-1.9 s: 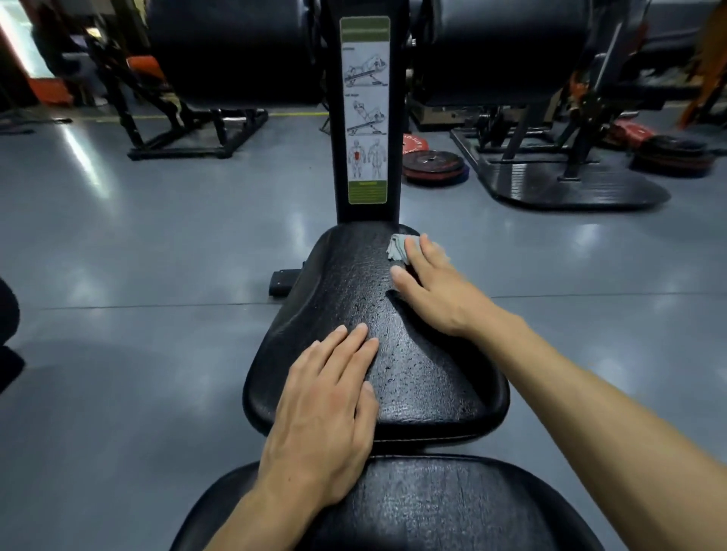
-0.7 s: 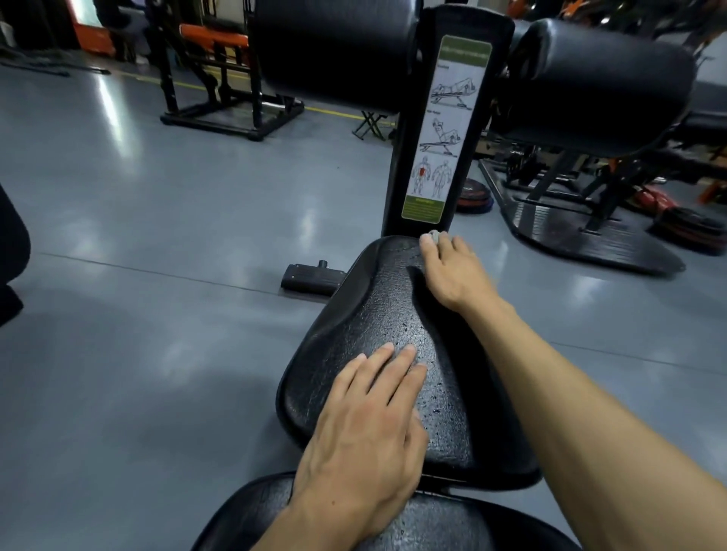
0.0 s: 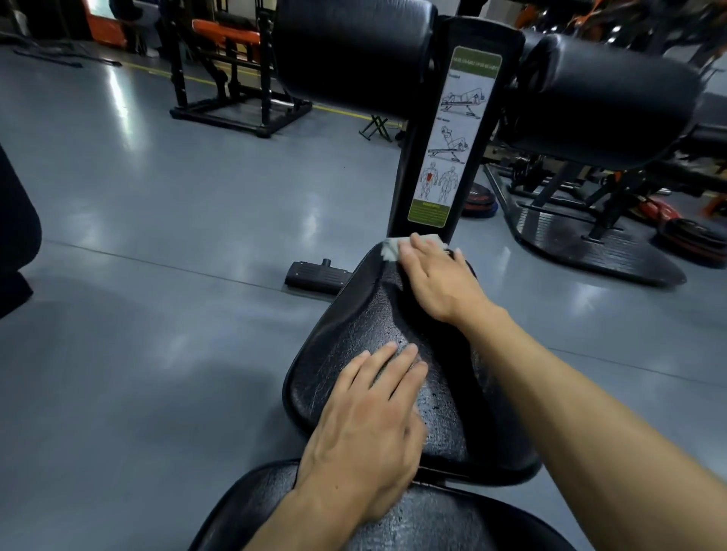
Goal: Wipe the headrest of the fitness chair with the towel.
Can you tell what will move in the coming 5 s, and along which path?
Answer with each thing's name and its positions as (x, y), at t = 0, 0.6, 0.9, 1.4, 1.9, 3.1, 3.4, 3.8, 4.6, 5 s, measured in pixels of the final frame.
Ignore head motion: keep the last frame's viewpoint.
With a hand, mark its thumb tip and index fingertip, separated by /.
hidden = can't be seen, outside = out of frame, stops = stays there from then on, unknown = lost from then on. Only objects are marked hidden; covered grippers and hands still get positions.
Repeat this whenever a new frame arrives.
small grey towel: (403, 245) (406, 286) (431, 289) (440, 303) (459, 323) (479, 437) (414, 392) (398, 391) (469, 429) (508, 450)
left hand: (414, 411)/(420, 370) (414, 408)/(421, 368) (414, 411)/(421, 368) (413, 408)/(423, 367) (414, 408)/(422, 365) (476, 483)/(477, 402) (407, 428)/(410, 363) (357, 400)/(398, 361) (439, 404)/(460, 352) (465, 479)/(503, 424)
right hand: (405, 252)/(398, 240) (416, 300)/(395, 287) (433, 314)/(413, 289) (459, 327)/(430, 298) (455, 363)/(435, 329) (533, 402)/(530, 395) (532, 403)/(524, 415) (530, 402)/(524, 411) (526, 401)/(520, 414) (538, 406)/(522, 415)

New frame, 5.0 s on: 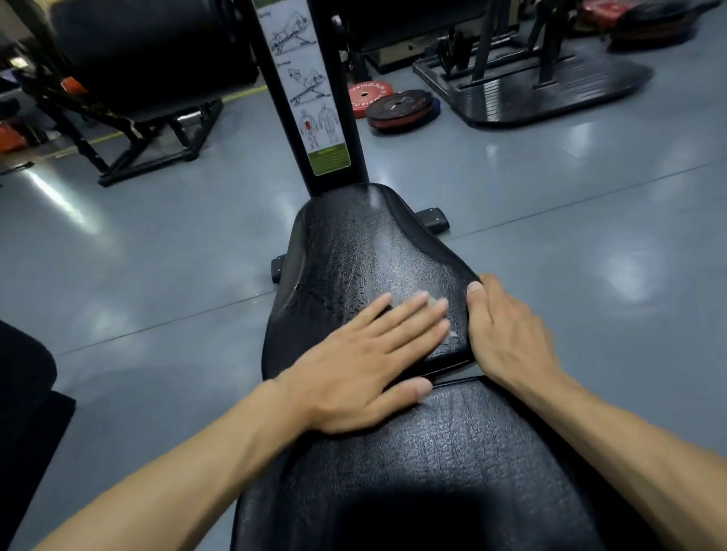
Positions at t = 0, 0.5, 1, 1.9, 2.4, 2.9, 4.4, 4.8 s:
small grey towel: (452, 334) (457, 270) hidden hidden hidden hidden hidden (401, 332)
left hand: (424, 375)/(443, 315) (437, 297)/(449, 256) (455, 256)/(454, 238) (470, 222)/(449, 254) (484, 240)/(472, 266) (512, 270)/(490, 293) (489, 318)/(502, 289) (371, 361)/(393, 320)
right hand: (475, 283)/(473, 296) (494, 285)/(487, 273) (502, 290)/(484, 303) (509, 283)/(478, 285) (510, 286)/(479, 289) (512, 284)/(482, 289) (521, 263)/(481, 279) (525, 235)/(486, 236)

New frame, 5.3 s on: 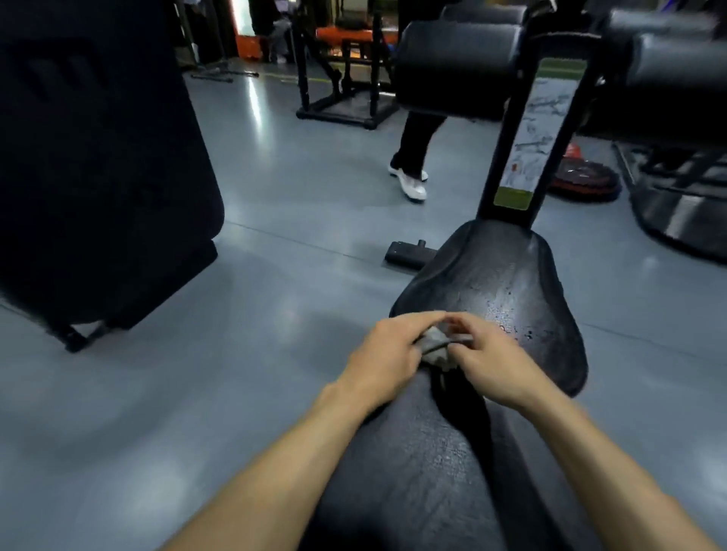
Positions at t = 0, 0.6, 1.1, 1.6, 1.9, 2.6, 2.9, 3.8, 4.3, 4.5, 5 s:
small grey towel: (437, 347) (392, 328) (377, 291) (386, 308) (385, 327) (423, 258) (391, 306) (428, 280) (436, 272) (455, 228) (458, 221)
left hand: (417, 346)/(449, 314) (335, 306)/(349, 285) (368, 343)/(383, 349) (367, 342)/(385, 351) (367, 344)/(378, 362) (374, 332)/(388, 317) (378, 331)/(388, 317) (373, 346)/(395, 311) (390, 313)/(398, 297) (406, 283)/(408, 279) (464, 233)/(453, 225)
right hand: (453, 352)/(436, 320) (385, 320)/(404, 327) (390, 289)/(379, 292) (381, 302)/(393, 309) (384, 321)/(393, 329) (416, 255)/(423, 257) (389, 298)/(387, 308) (447, 280)/(423, 272) (449, 291)/(429, 271) (458, 232)/(445, 233) (468, 217)/(465, 227)

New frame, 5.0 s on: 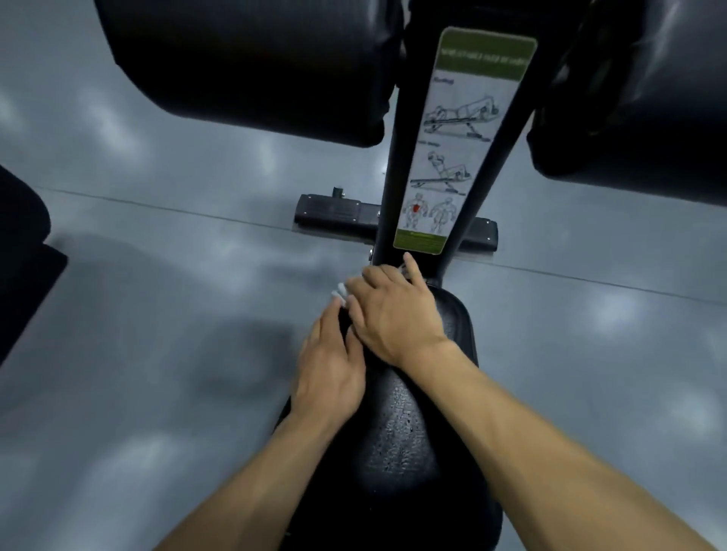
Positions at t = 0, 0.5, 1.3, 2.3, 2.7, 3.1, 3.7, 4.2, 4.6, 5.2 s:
small grey towel: (342, 293) (426, 288) (442, 266) (451, 281) (383, 268) (478, 294) (454, 274) (470, 207) (481, 174) (454, 220)
right hand: (353, 297)/(357, 289) (433, 300)/(435, 278) (449, 273)/(442, 255) (466, 284)/(454, 285) (405, 264)/(379, 266) (483, 285)/(466, 278) (465, 261)/(460, 253) (486, 209)/(497, 193) (497, 176)/(507, 171) (451, 222)/(476, 221)

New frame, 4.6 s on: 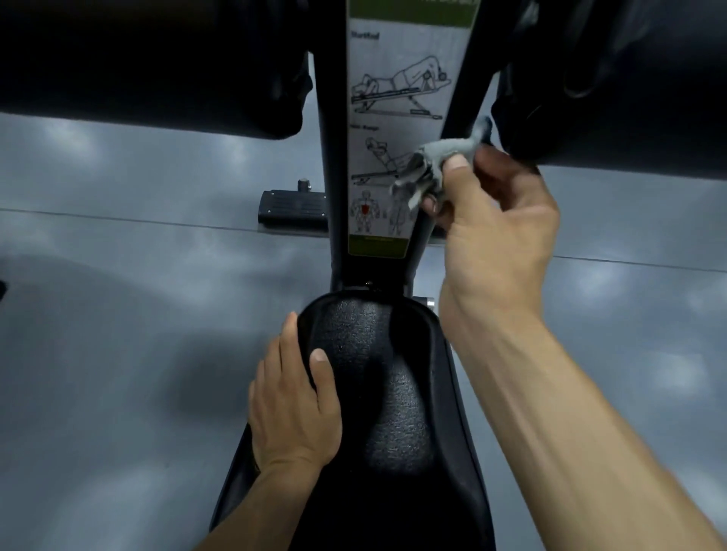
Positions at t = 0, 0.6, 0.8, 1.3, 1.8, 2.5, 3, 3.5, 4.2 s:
small grey towel: (437, 162) (412, 220) (396, 214) (382, 241) (390, 263) (399, 259) (353, 346) (310, 379) (295, 253)
left hand: (315, 350)/(292, 315) (314, 349)/(293, 315) (314, 349)/(294, 317) (314, 350)/(293, 315) (314, 350)/(292, 315) (315, 350)/(292, 316) (314, 351)/(290, 317) (286, 332)/(313, 355) (292, 247)/(289, 241)
right hand: (457, 163)/(470, 156) (409, 223)/(439, 219) (402, 216)/(425, 220) (384, 237)/(403, 242) (392, 259)/(409, 269) (408, 252)/(421, 254) (357, 331)/(349, 305) (297, 377)/(292, 324) (373, 285)/(363, 338)

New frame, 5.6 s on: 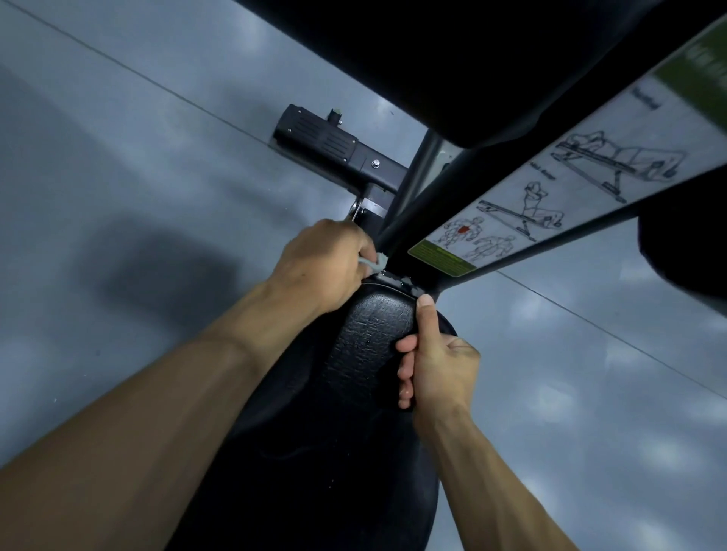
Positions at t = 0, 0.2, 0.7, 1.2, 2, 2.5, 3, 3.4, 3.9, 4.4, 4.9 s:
small grey towel: (375, 264) (388, 270) (423, 292) (470, 301) (449, 401) (491, 322) (391, 267) (491, 331) (456, 315) (515, 243) (494, 242)
left hand: (371, 265)/(377, 256) (368, 263)/(388, 258) (393, 278)/(401, 288) (444, 286)/(475, 283) (424, 385)/(452, 381) (387, 315)/(361, 269) (380, 318)/(358, 273) (383, 315)/(360, 269) stops
right hand: (425, 293)/(400, 349) (424, 293)/(398, 348) (425, 295)/(398, 350) (436, 309)/(404, 352) (459, 387)/(433, 378) (487, 328)/(498, 293) (409, 283)/(393, 277) (512, 377)/(494, 351) (463, 330)/(451, 315) (521, 265)/(527, 219) (502, 256)/(487, 218)

